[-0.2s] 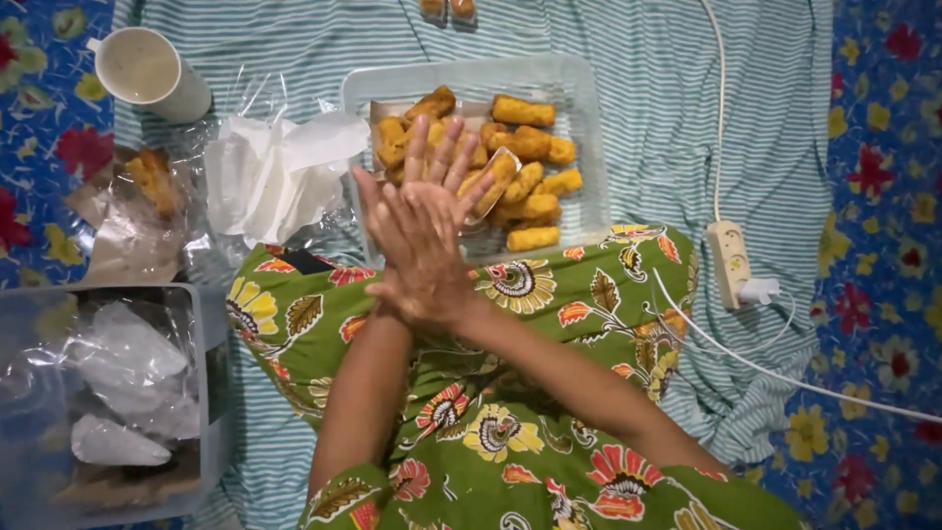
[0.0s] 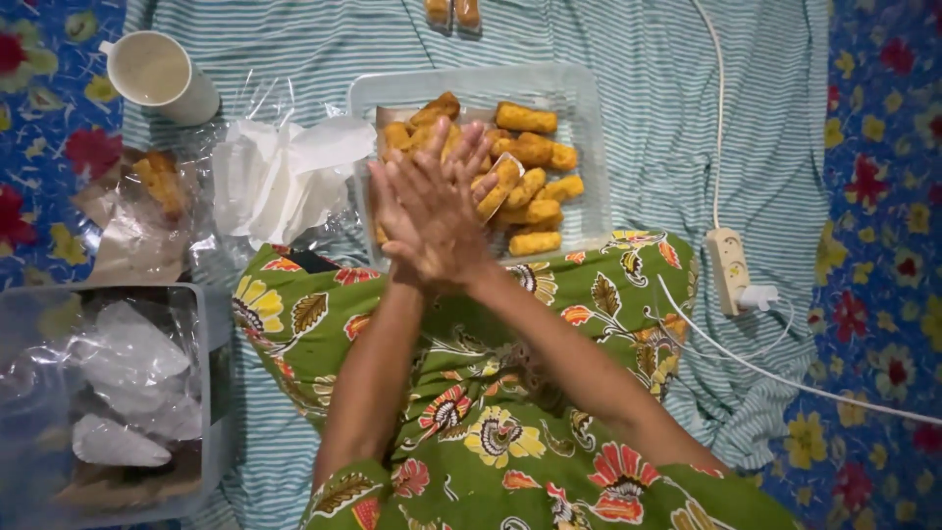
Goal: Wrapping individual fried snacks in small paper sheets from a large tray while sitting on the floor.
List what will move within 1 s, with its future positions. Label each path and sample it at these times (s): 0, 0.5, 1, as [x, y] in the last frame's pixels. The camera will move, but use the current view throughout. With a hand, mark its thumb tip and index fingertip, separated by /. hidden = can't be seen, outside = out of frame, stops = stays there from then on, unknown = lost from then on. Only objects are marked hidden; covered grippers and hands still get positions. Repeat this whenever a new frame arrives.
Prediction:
left hand: [365, 163]/[439, 116] [470, 170]/[460, 147] [223, 132]/[218, 122]
right hand: [379, 239]/[388, 164] [480, 154]/[514, 101] [547, 204]/[562, 168]

